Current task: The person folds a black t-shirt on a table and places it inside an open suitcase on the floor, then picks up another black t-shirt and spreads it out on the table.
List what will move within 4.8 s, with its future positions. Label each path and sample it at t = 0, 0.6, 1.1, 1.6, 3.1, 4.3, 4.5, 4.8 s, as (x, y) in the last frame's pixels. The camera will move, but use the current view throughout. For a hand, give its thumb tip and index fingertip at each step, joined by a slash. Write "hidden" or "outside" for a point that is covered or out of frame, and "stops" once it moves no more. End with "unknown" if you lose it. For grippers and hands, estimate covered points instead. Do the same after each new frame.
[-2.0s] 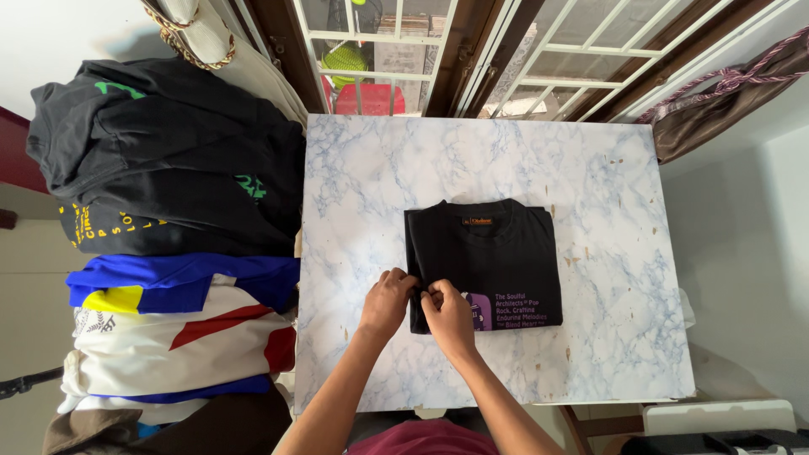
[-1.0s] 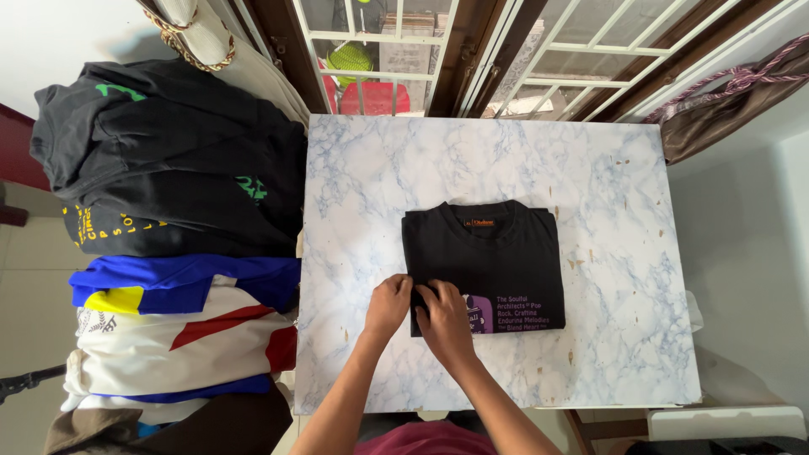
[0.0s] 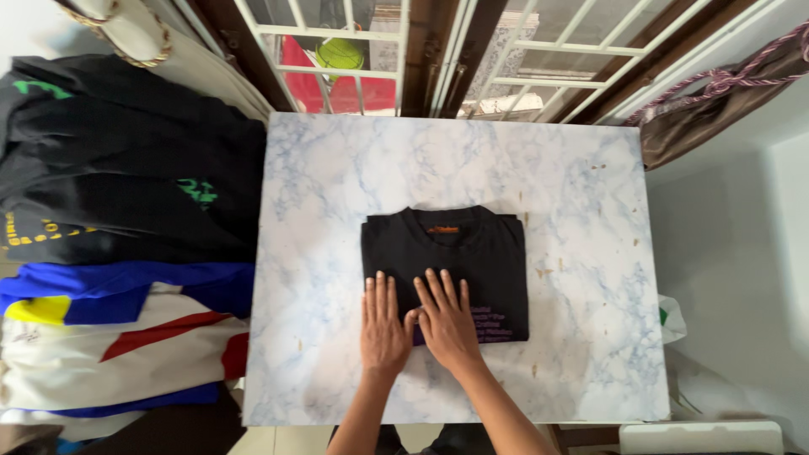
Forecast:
left hand: (415, 308)/(387, 279) (420, 308)/(393, 277) (494, 298)/(480, 268) (497, 299)/(483, 269) (452, 262)/(431, 232) (406, 231)/(390, 203) (412, 230)/(389, 203) (422, 231)/(402, 202)
right hand: (418, 309)/(420, 278) (538, 312)/(547, 289) (523, 322)/(528, 337) (544, 317)/(547, 322) (479, 227)/(503, 201) stops

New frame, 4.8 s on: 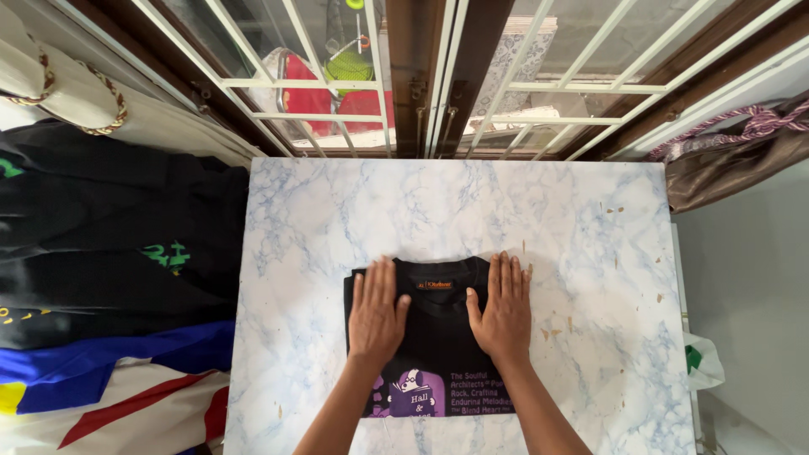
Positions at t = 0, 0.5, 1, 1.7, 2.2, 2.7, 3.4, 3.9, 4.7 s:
black t-shirt with purple print: (434, 339) (434, 339) (434, 339) (439, 343) (452, 355) (478, 360) (475, 356) (482, 372) (482, 367)
left hand: (408, 294)/(387, 260) (464, 326)/(454, 287) (403, 378)/(382, 347) (369, 369)/(342, 354) (401, 390)/(386, 386) (415, 361)/(404, 348) (418, 378)/(407, 381) (428, 397)/(435, 397) (416, 349)/(399, 342)
right hand: (470, 289)/(499, 256) (472, 289)/(499, 256) (436, 363)/(452, 319) (516, 391)/(532, 384) (540, 378)/(547, 377) (522, 406)/(532, 399) (541, 365)/(546, 349) (578, 358)/(585, 345) (548, 383)/(543, 379)

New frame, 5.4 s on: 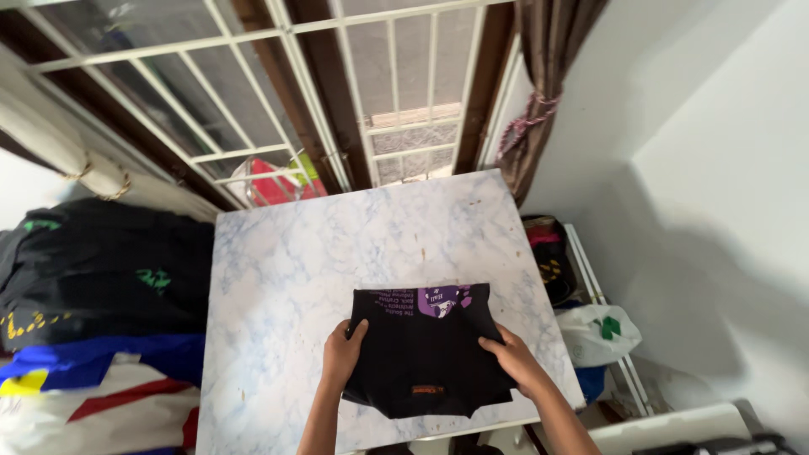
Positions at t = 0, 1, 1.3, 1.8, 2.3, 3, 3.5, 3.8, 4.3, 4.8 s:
black t-shirt with purple print: (425, 349) outside outside outside outside outside outside outside outside outside
left hand: (365, 319)/(362, 326) outside outside outside outside outside outside/(701, 453) outside outside outside
right hand: (482, 338)/(483, 322) outside outside outside outside outside outside outside outside outside

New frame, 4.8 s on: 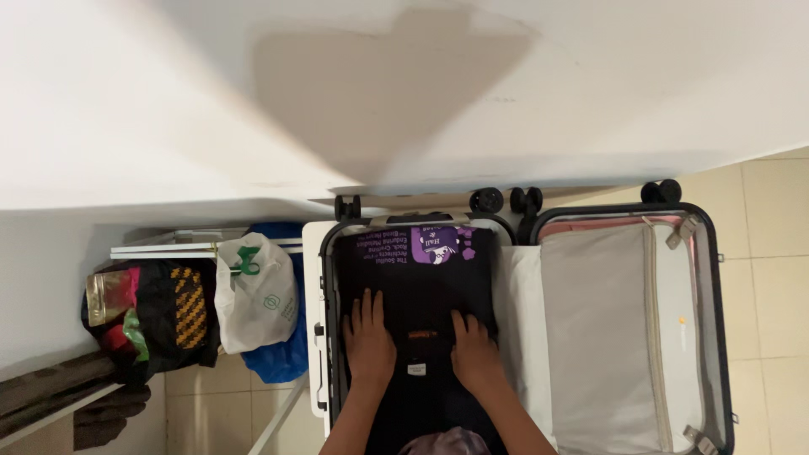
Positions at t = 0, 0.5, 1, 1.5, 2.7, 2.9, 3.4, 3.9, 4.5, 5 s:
left hand: (381, 329)/(375, 289) (379, 276)/(373, 240) (400, 265)/(402, 231) (385, 267)/(375, 237) (469, 259)/(474, 237) (455, 267)/(458, 240) (377, 281)/(355, 259) (381, 283)/(355, 256) (393, 324)/(368, 297) (391, 346)/(358, 324)
right hand: (454, 348)/(456, 311) (407, 265)/(398, 230) (452, 260)/(458, 228) (440, 261)/(443, 223) (460, 290)/(474, 259) (456, 297)/(473, 270) (467, 256)/(486, 236) (455, 274)/(473, 249) (455, 328)/(482, 304) (450, 341)/(476, 313)

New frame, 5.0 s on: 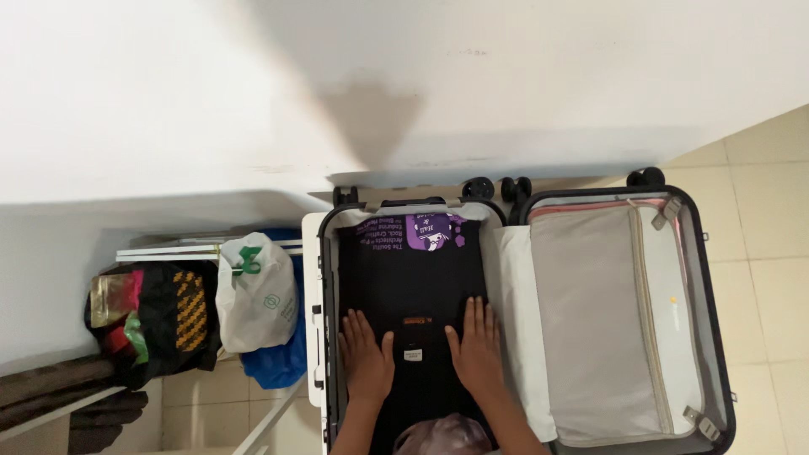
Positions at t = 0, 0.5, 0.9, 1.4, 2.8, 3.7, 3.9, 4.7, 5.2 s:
left hand: (388, 331)/(356, 311) (407, 409)/(391, 377) outside outside outside outside outside unknown
right hand: (446, 327)/(472, 300) (467, 387)/(481, 354) outside/(461, 421) outside outside outside outside unknown

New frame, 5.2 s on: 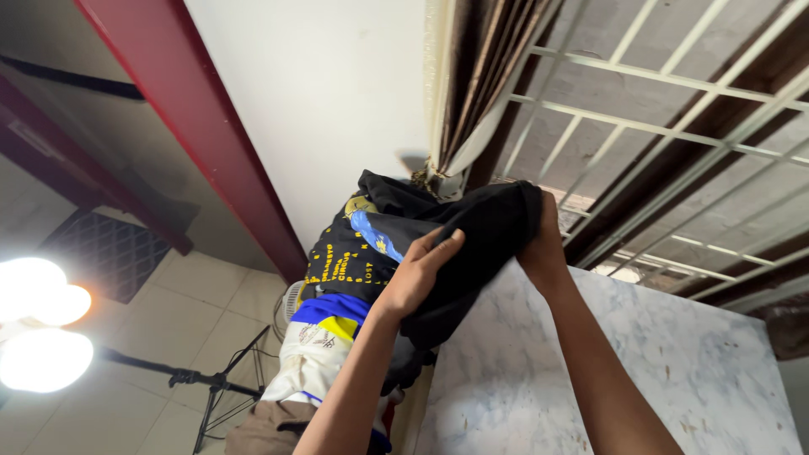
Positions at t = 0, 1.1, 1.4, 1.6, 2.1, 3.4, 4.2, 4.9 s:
black t-shirt with green, blue and yellow print: (455, 240) (602, 346) (624, 383) (644, 389) (662, 379) (593, 433) (668, 342) (692, 336)
left hand: (458, 234)/(471, 233) (552, 344)/(547, 331) (616, 397)/(615, 378) (610, 408)/(608, 385) (564, 411)/(563, 392) (534, 454)/(537, 440) (512, 332)/(523, 319) (524, 279)/(524, 277)
right hand: (511, 210)/(517, 191) (795, 392)/(756, 361) outside outside/(802, 412) outside (672, 453)/(658, 439) outside/(803, 415) outside

